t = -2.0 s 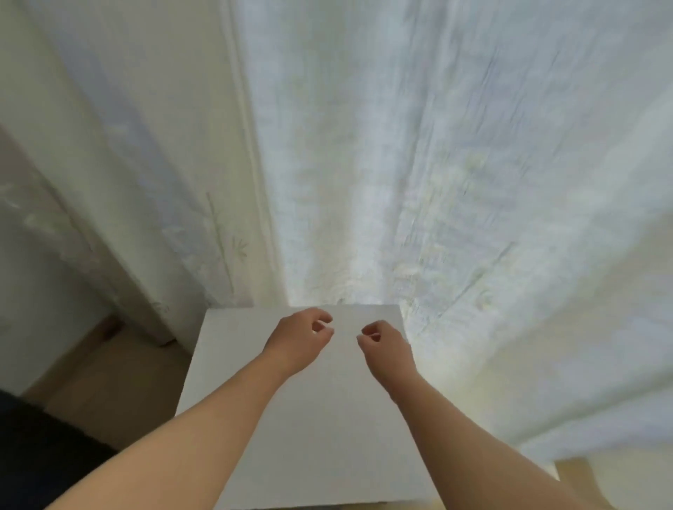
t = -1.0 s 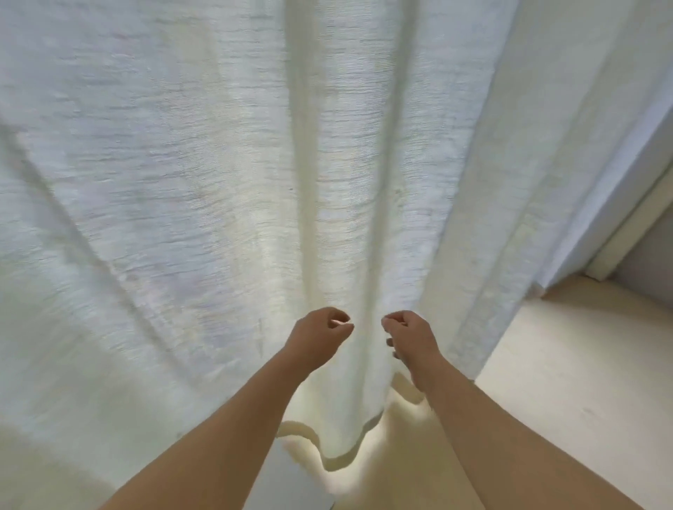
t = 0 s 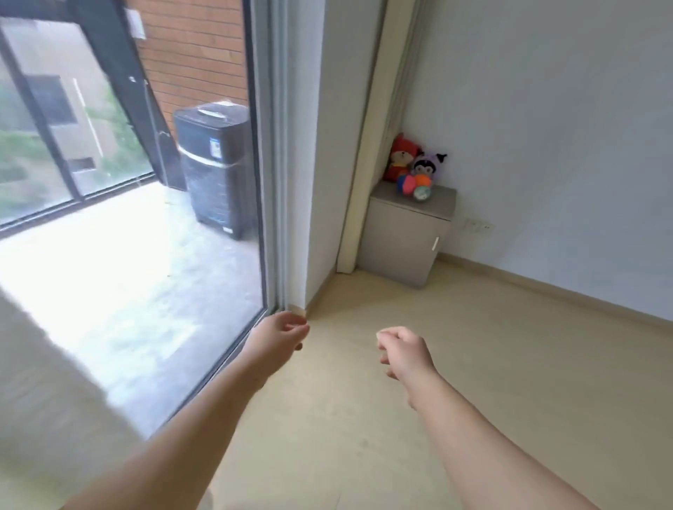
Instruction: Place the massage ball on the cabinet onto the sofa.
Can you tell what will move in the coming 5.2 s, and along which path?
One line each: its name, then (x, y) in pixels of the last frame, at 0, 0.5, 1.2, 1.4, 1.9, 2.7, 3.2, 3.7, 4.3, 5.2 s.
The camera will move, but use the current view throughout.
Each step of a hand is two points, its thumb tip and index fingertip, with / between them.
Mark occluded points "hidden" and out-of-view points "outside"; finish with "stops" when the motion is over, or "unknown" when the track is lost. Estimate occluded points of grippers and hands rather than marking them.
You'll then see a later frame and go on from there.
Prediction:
glass bowl of colorful massage balls: (414, 188) (414, 188) (414, 188) (414, 188) (414, 188) (413, 188) (411, 165) (419, 170) (500, 231) outside
left hand: (306, 327)/(310, 325) (405, 227)/(407, 226) (416, 175)/(418, 176) (416, 168)/(418, 168) (409, 171)/(407, 173) (400, 176)/(401, 181) (397, 154)/(398, 162) (410, 161)/(409, 177) (542, 221)/(530, 226) outside
right hand: (379, 334)/(377, 339) (448, 249)/(448, 249) (446, 188)/(445, 188) (443, 180)/(443, 177) (434, 185)/(434, 189) (430, 194)/(428, 192) (425, 170)/(423, 168) (425, 167)/(418, 166) (472, 223)/(468, 218) outside

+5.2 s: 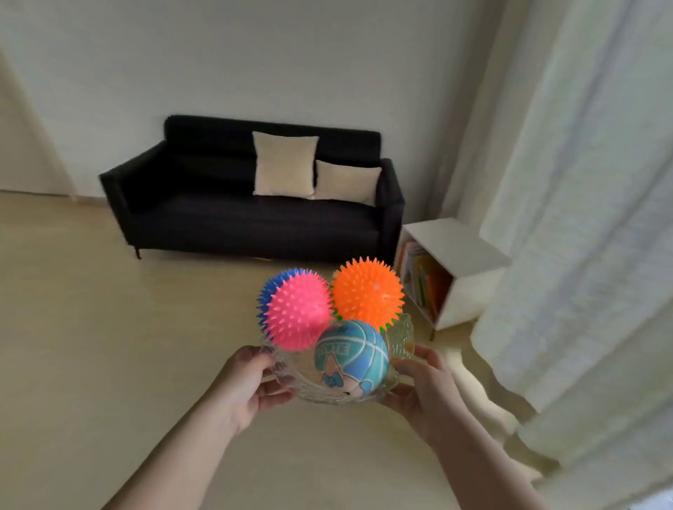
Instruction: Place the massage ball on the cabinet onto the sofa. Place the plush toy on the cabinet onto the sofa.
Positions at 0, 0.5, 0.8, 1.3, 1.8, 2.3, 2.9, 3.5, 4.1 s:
glass bowl of colorful massage balls: (334, 333) (222, 208) (213, 179) (179, 151) (163, 148) (173, 158) (175, 175) stops
left hand: (274, 359)/(279, 356) (184, 215)/(187, 211) (184, 185)/(186, 181) (155, 153)/(156, 152) (143, 153)/(145, 152) (157, 162)/(159, 163) (163, 186)/(165, 189) (160, 171)/(161, 175) (165, 125)/(170, 129)
right hand: (389, 371)/(395, 349) (252, 225)/(254, 215) (236, 191)/(238, 184) (197, 157)/(198, 154) (178, 150)/(180, 149) (189, 160)/(193, 163) (193, 181)/(194, 184) (191, 167)/(193, 169) (185, 131)/(190, 135)

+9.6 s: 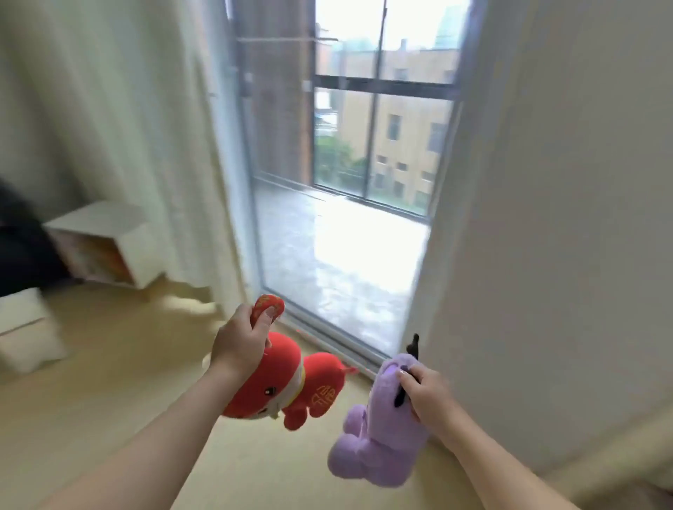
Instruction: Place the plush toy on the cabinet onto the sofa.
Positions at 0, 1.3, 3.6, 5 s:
red plush dog: (279, 381) outside outside outside
purple plush toy with black ears: (386, 426) outside outside outside
left hand: (269, 305)/(266, 325) outside outside outside
right hand: (398, 370)/(394, 387) outside outside outside

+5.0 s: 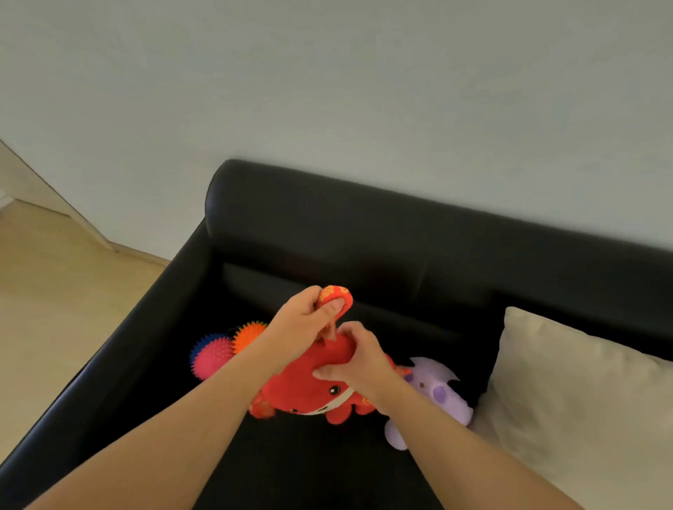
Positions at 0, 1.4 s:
red plush dog: (316, 381) (332, 364)
left hand: (341, 299)/(335, 312) (314, 356)/(315, 317)
right hand: (311, 370)/(329, 333) (359, 354)/(373, 340)

